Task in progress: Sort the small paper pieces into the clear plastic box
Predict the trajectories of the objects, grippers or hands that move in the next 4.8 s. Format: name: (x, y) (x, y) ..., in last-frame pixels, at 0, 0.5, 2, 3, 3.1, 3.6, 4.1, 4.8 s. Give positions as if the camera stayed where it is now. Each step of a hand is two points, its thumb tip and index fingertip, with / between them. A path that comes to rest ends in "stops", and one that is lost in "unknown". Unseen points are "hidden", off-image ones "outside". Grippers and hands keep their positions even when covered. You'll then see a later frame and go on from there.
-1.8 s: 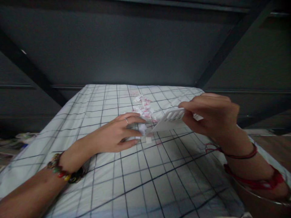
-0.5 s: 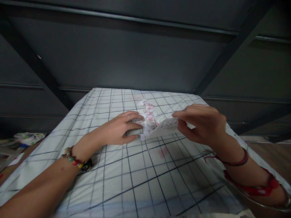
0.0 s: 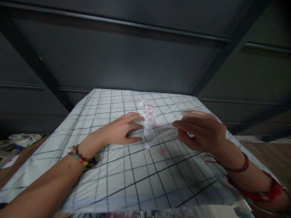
white slotted plastic scraper: (165, 136) (166, 130) (165, 162) (146, 207) (166, 159) (164, 124) (167, 124) (179, 129)
left hand: (139, 139)/(144, 129) (139, 137)/(143, 129) (136, 144)/(134, 118) (105, 167)/(105, 141) (113, 159)/(111, 135) (144, 131)/(141, 110) (141, 136)/(141, 114) (140, 135)/(141, 114)
right hand: (178, 127)/(172, 129) (181, 122)/(175, 124) (190, 166)/(177, 155) (183, 206)/(162, 185) (195, 153)/(184, 153) (180, 118)/(173, 121) (176, 115)/(170, 119) (190, 119)/(181, 125)

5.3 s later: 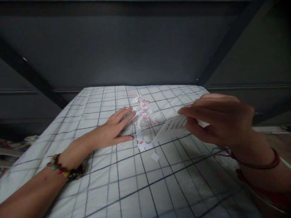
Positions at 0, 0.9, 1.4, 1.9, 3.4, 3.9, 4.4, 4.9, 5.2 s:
white slotted plastic scraper: (172, 129) (176, 125) (171, 129) (168, 138) (177, 133) (176, 131) (173, 130) (175, 131) (176, 132)
right hand: (188, 115)/(180, 121) (190, 112)/(182, 117) (184, 117)/(179, 121) (182, 126)/(176, 131) (191, 118)/(186, 123) (190, 117)/(184, 121) (188, 117)/(184, 122) (190, 118)/(186, 123) (190, 118)/(186, 122)

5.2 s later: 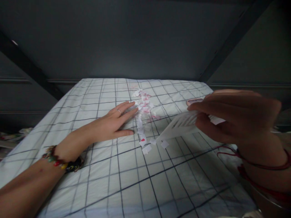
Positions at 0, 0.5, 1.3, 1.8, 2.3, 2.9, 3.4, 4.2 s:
white slotted plastic scraper: (181, 125) (175, 119) (173, 117) (178, 121) (177, 127) (180, 122) (173, 140) (182, 147)
right hand: (197, 111)/(191, 115) (192, 105)/(188, 109) (192, 106)/(186, 110) (193, 106)/(188, 109) (193, 112)/(187, 118) (196, 107)/(189, 111) (191, 121)/(183, 130) (195, 130)/(188, 136)

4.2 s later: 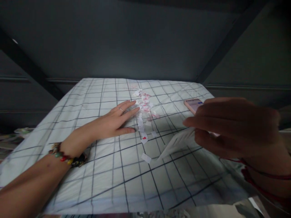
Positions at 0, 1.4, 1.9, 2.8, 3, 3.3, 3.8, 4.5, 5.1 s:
white slotted plastic scraper: (180, 140) hidden (168, 141) (169, 139) (174, 139) (182, 138) (203, 149) (160, 157) (174, 209)
white paper scrap with red mark: (145, 138) (145, 138) (144, 140) (148, 151) (149, 159) (149, 159) (149, 159) (149, 159) hidden
left hand: (133, 130)/(141, 109) (114, 151)/(124, 110) (131, 141)/(137, 108) (130, 141)/(139, 110) (132, 146)/(141, 113) (133, 149)/(141, 116) (133, 147)/(137, 112) (104, 162)/(110, 128) (125, 183)/(129, 139)

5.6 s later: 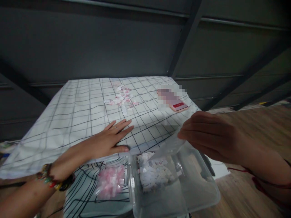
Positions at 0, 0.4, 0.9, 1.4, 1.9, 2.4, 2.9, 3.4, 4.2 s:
white slotted plastic scraper: (170, 145) (137, 106) (132, 95) (132, 99) (130, 98) (142, 89) (139, 94) (136, 97) (137, 100)
left hand: (130, 148)/(133, 128) (109, 128)/(106, 113) (117, 118)/(108, 103) (115, 121)/(110, 103) (113, 124)/(114, 103) (112, 124)/(114, 104) unknown
right hand: (187, 135)/(180, 140) (149, 98)/(145, 103) (138, 87)/(129, 88) (145, 90)/(135, 92) (140, 97)/(131, 97) (155, 84)/(145, 84) (152, 87)/(141, 89) (149, 89)/(140, 91) (148, 92)/(140, 93)

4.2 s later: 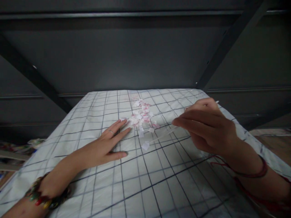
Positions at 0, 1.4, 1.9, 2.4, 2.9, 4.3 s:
white slotted plastic scraper: (166, 134) (168, 127) (171, 126) (170, 134) (169, 136) (161, 133)
left hand: (124, 153)/(133, 129) (132, 155)/(141, 139) (137, 164)/(148, 150) (131, 152)/(139, 140) unknown
right hand: (185, 121)/(173, 124) (187, 117)/(176, 120) (188, 116)/(178, 119) (188, 122)/(178, 125) (189, 124)/(178, 128) (185, 125)/(169, 129)

